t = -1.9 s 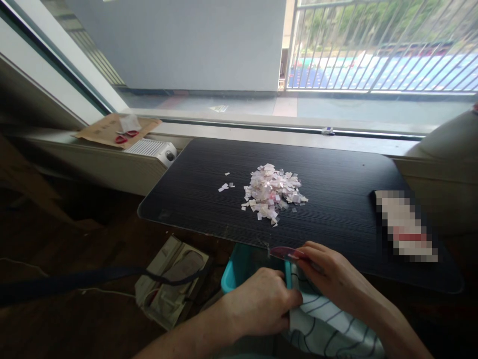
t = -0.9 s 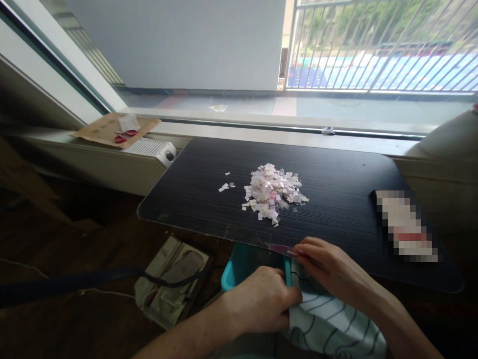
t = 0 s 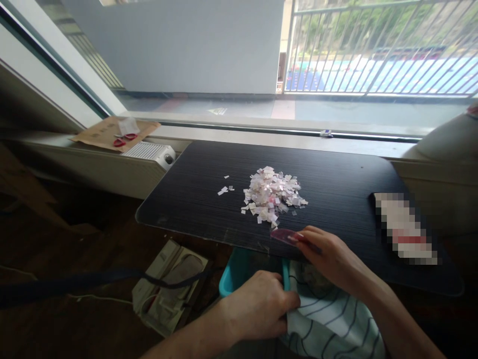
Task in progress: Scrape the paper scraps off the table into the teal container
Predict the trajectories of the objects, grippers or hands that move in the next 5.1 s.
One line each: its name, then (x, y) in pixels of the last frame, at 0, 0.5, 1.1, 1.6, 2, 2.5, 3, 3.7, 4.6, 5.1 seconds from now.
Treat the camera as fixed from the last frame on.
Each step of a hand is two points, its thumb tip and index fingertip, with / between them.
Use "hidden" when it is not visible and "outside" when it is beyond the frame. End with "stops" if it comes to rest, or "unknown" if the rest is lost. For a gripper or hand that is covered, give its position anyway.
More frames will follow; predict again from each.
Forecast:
translucent pink plastic scraper: (285, 236) (290, 219) (287, 219) (305, 222) (308, 224) (312, 228) (321, 253) (320, 260) (303, 232) (300, 236)
teal container with striped cloth: (287, 285) (279, 284) (278, 284) (277, 283) (274, 281) (274, 281) (272, 281) (273, 283) (278, 284) (285, 287)
left hand: (293, 325)/(286, 313) (281, 322)/(279, 313) (281, 323)/(281, 313) (277, 319)/(279, 312) (276, 314)/(277, 311) (275, 314)/(277, 312) (274, 311)/(277, 311) (274, 312)/(276, 312) (280, 316)/(280, 313) (290, 321)/(284, 313)
right hand: (297, 242)/(295, 251) (304, 225)/(300, 228) (301, 226)/(296, 230) (311, 227)/(310, 232) (318, 231)/(319, 238) (323, 235)/(323, 243) (335, 261)/(339, 274) (337, 269)/(342, 285) (317, 234)/(310, 236) (313, 248)/(304, 249)

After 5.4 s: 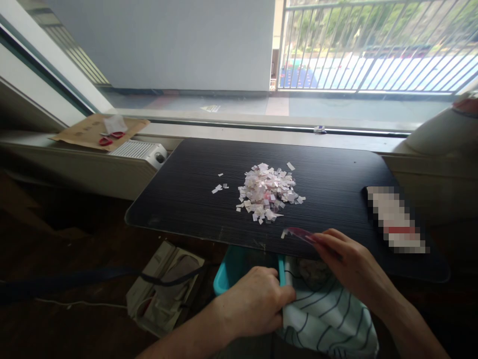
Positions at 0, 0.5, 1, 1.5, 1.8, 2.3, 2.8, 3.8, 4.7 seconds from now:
translucent pink plastic scraper: (301, 234) (307, 237) (292, 251) (291, 224) (290, 212) (283, 216) (302, 222) (298, 235) (293, 209)
teal container with striped cloth: (282, 282) (288, 284) (290, 284) (280, 281) (268, 281) (272, 281) (272, 281) (292, 289) (263, 283)
left hand: (289, 316)/(281, 309) (296, 319)/(288, 308) (299, 320)/(291, 307) (286, 317)/(278, 307) (271, 318)/(270, 308) (274, 318)/(273, 310) (274, 317)/(273, 310) (297, 329)/(288, 316) (267, 318)/(263, 312)
right hand: (315, 244)/(308, 244) (320, 251)/(312, 249) (308, 260)/(300, 259) (303, 233)/(298, 235) (298, 221)/(296, 226) (297, 222)/(294, 228) (311, 230)/(308, 235) (308, 246)/(304, 252) (298, 215)/(299, 224)

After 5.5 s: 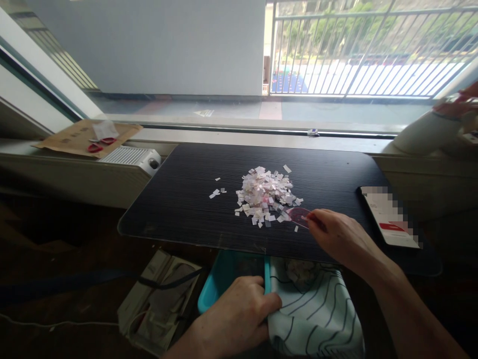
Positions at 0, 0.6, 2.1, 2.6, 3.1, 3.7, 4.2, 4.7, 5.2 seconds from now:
translucent pink plastic scraper: (299, 216) (295, 216) (305, 219) (319, 230) (288, 235) (286, 218) (305, 225) (308, 225) (316, 226)
right hand: (311, 220)/(316, 231) (307, 221)/(313, 233) (316, 223)/(318, 234) (329, 234)/(332, 246) (304, 240)/(303, 252) (297, 223)/(299, 234) (316, 232)/(318, 242) (317, 232)/(317, 241) (326, 232)/(326, 241)

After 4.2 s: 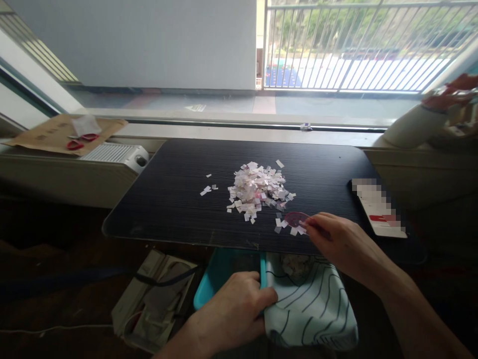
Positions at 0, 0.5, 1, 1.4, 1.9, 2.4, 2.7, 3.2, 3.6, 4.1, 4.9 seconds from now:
translucent pink plastic scraper: (297, 220) (300, 220) (308, 221) (311, 233) (308, 234) (296, 221) (319, 232) (322, 233) (317, 225) (304, 224) (327, 264)
teal container with striped cloth: (264, 283) (264, 283) (263, 283) (264, 283) (265, 283) (265, 282) (267, 282) (269, 281) (271, 282) (270, 280) (274, 283)
left hand: (270, 319)/(269, 314) (270, 319)/(268, 314) (269, 318)/(266, 316) (269, 316)/(268, 315) (271, 317)/(269, 315) (273, 317)/(269, 314) (272, 316)/(270, 315) (273, 313)/(271, 313) (274, 313)/(273, 313) (278, 314)/(273, 312) (282, 319)/(276, 316)
right hand: (308, 227)/(310, 237) (309, 226)/(309, 235) (317, 226)/(318, 235) (325, 239)/(323, 248) (317, 237)/(319, 249) (308, 228)/(310, 238) (326, 237)/(327, 244) (339, 243)/(332, 244) (332, 236)/(323, 235) (317, 230)/(308, 230) (344, 267)/(339, 274)

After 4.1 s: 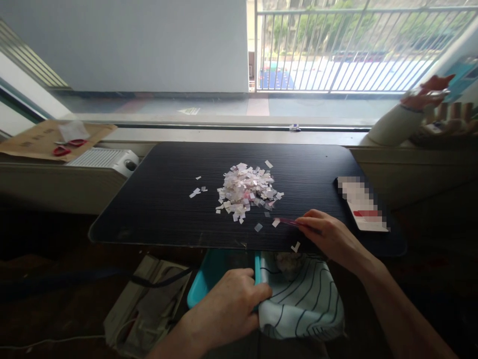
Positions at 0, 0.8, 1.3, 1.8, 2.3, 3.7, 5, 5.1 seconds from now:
translucent pink plastic scraper: (291, 222) (312, 260) (307, 245) (277, 216) (277, 223) (270, 232) (270, 238) (267, 246)
teal container with striped cloth: (258, 279) (261, 281) (272, 285) stops
left hand: (265, 311)/(260, 310) (268, 317)/(262, 314) (282, 322)/(269, 316) (282, 323)/(269, 311) (280, 323)/(269, 310) stops
right hand: (303, 227)/(294, 228) (328, 262)/(324, 270) (323, 252)/(316, 255) (289, 222)/(286, 227) (288, 228)/(284, 233) (283, 238)/(283, 247) (282, 245)/(282, 257) (282, 247)/(283, 259)

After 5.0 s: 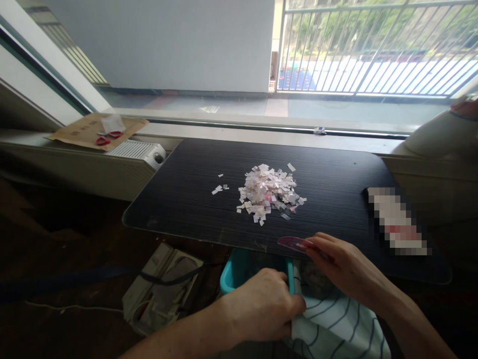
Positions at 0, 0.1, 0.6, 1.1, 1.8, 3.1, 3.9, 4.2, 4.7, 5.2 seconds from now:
translucent pink plastic scraper: (292, 243) (288, 252) (294, 224) (306, 213) (306, 220) (295, 230) (282, 247) (272, 250) (284, 227) (290, 224)
teal container with striped cloth: (292, 288) (291, 288) (282, 285) (283, 285) (284, 285) (286, 285) (285, 286) (282, 286) (268, 285) (270, 285)
left hand: (297, 329)/(288, 315) (298, 329)/(288, 315) (291, 324)/(279, 313) (295, 325)/(281, 314) (295, 327)/(282, 314) (295, 327)/(283, 312) (291, 326)/(282, 311) (288, 324)/(281, 311) (276, 326)/(266, 314) (276, 326)/(268, 314)
right hand: (305, 253)/(304, 265) (305, 255)/(306, 267) (308, 226)/(303, 230) (315, 222)/(311, 224) (318, 226)/(320, 236) (306, 240)/(301, 246) (297, 253)/(294, 264) (289, 254)/(286, 265) (292, 228)/(292, 235) (298, 229)/(302, 243)

